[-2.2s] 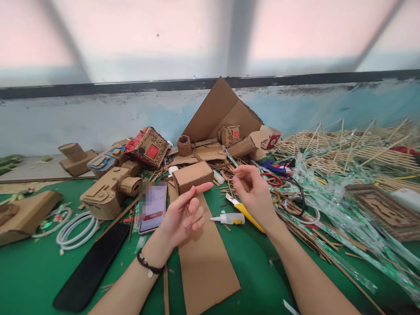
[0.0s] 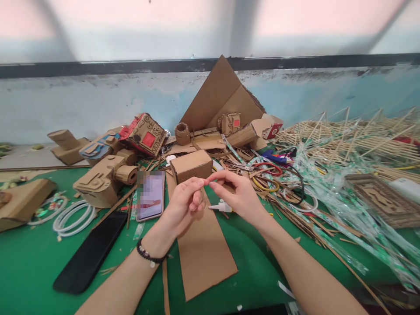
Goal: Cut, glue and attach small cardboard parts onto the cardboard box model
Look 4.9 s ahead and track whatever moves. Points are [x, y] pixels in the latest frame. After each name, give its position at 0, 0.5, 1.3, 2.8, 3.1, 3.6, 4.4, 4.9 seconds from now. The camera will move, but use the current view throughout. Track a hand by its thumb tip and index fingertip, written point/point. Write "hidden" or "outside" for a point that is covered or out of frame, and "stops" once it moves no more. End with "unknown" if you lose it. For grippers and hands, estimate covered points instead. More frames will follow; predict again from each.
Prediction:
small cardboard piece: [228, 186] [226, 189] [228, 186] [225, 193] [224, 198] [225, 196] [227, 192] [227, 192]
left hand: [207, 180]/[207, 186] [211, 184]/[207, 192] [208, 179]/[210, 183] [200, 189]/[197, 188] [205, 193]/[202, 193] [210, 191]/[201, 193] [212, 188]/[203, 192] [211, 187]/[202, 192]

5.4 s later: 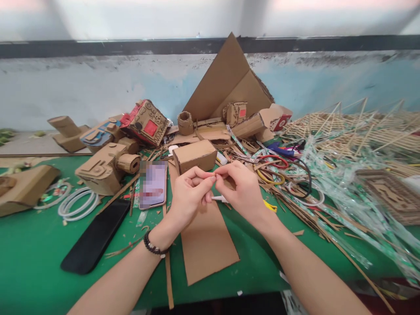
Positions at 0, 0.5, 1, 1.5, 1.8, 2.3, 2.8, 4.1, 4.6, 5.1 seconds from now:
small cardboard piece: [229, 183] [234, 177] [234, 179] [234, 180] [234, 180] [233, 180] [235, 183] [233, 172] [216, 174] [199, 167]
left hand: [220, 177]/[211, 182] [215, 175]/[211, 179] [216, 176]/[212, 180] [220, 180]/[211, 184] [221, 176]/[210, 183] [211, 173]/[205, 179] [215, 179]/[207, 184] [211, 172]/[213, 180] [214, 176]/[211, 175] [201, 165]/[194, 162]
right hand: [218, 176]/[215, 178] [220, 171]/[217, 172] [216, 176]/[213, 176] [218, 178]/[215, 180] [220, 173]/[218, 178] [216, 177]/[210, 175] [218, 178]/[213, 178] [238, 151]/[229, 163] [225, 159]/[218, 164] [227, 204]/[228, 195]

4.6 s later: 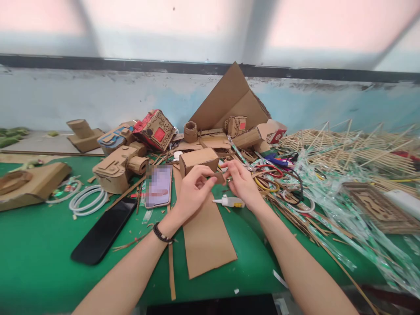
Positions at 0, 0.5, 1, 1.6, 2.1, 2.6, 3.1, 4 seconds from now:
small white glue bottle: [231, 202] [230, 200] [241, 166] [254, 153] [249, 152] [271, 143] [254, 133] [263, 144]
small cardboard piece: [219, 177] [204, 169] [208, 171] [217, 181] [218, 183] [218, 185] [215, 183] [215, 179]
left hand: [217, 178]/[214, 177] [207, 167]/[200, 165] [209, 169]/[209, 169] [217, 176]/[220, 180] [216, 176]/[219, 180] [223, 190]/[220, 179] [221, 192]/[217, 178] [213, 174]/[217, 173]
right hand: [227, 163]/[221, 169] [227, 205]/[228, 198] [239, 169]/[236, 164] [255, 153]/[252, 149] [251, 154]/[252, 156] outside/[350, 145] [298, 118]/[284, 116] [276, 139]/[265, 148]

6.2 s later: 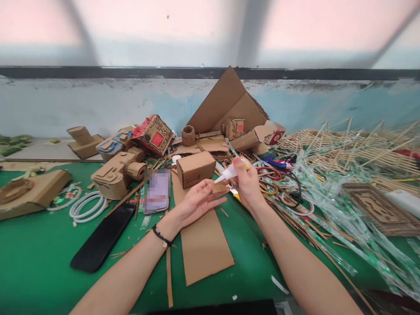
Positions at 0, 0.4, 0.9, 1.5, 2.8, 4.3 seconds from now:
small white glue bottle: hidden [234, 171] [238, 167] [229, 165] [218, 184] [218, 184]
small cardboard piece: [219, 187] [219, 186] [216, 183] [196, 176] [196, 172] [171, 161]
scissors with red and yellow handles: [268, 180] [268, 180] [268, 180] hidden [265, 172] [265, 151]
left hand: [213, 185]/[217, 185] [213, 187]/[214, 183] [209, 179]/[219, 182] [198, 174]/[200, 170] [197, 171]/[190, 171] [171, 163]/[163, 166]

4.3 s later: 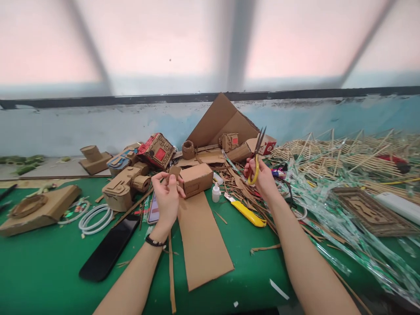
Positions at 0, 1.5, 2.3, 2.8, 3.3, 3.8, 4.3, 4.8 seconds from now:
small cardboard piece: [174, 172] [186, 174] [187, 173] [187, 173] [189, 172] [193, 176] [213, 195] [213, 200]
scissors with red and yellow handles: [255, 161] [204, 189] [205, 188] [205, 189] [206, 189] [212, 188] [238, 202] [240, 202]
left hand: [174, 174]/[167, 177] [186, 175]/[182, 177] [187, 175]/[184, 177] [186, 175]/[184, 176] [186, 175]/[185, 177] [194, 176]/[194, 181] [216, 194]/[214, 200] [216, 195]/[216, 201]
right hand: [250, 160]/[247, 162] [197, 201]/[203, 190] [198, 201]/[203, 191] [199, 201]/[203, 191] [200, 201]/[204, 194] [214, 196]/[215, 194] [233, 210]/[249, 206] [236, 211]/[252, 206]

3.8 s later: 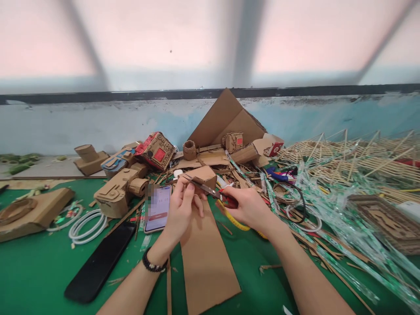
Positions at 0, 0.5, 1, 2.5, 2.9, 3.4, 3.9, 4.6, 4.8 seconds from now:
small cardboard piece: [195, 183] [217, 202] [217, 208] [207, 185] [206, 185] [206, 185] [206, 185] [208, 191] [210, 198]
scissors with red and yellow handles: [217, 195] [246, 211] [248, 211] [226, 198] [225, 197] [225, 197] [231, 201] [239, 202] [249, 199]
left hand: [196, 183]/[197, 188] [220, 201]/[218, 208] [220, 202]/[220, 209] [208, 188]/[201, 187] [208, 187]/[202, 188] [209, 187]/[205, 190] [210, 188]/[204, 191] [211, 189]/[209, 195] [220, 195]/[216, 202]
right hand: [219, 204]/[220, 201] [240, 221]/[257, 216] [243, 223]/[262, 216] [220, 211]/[224, 201] [219, 208]/[223, 201] [220, 207]/[224, 202] [223, 207]/[224, 202] [231, 209]/[246, 210] [236, 203]/[253, 204]

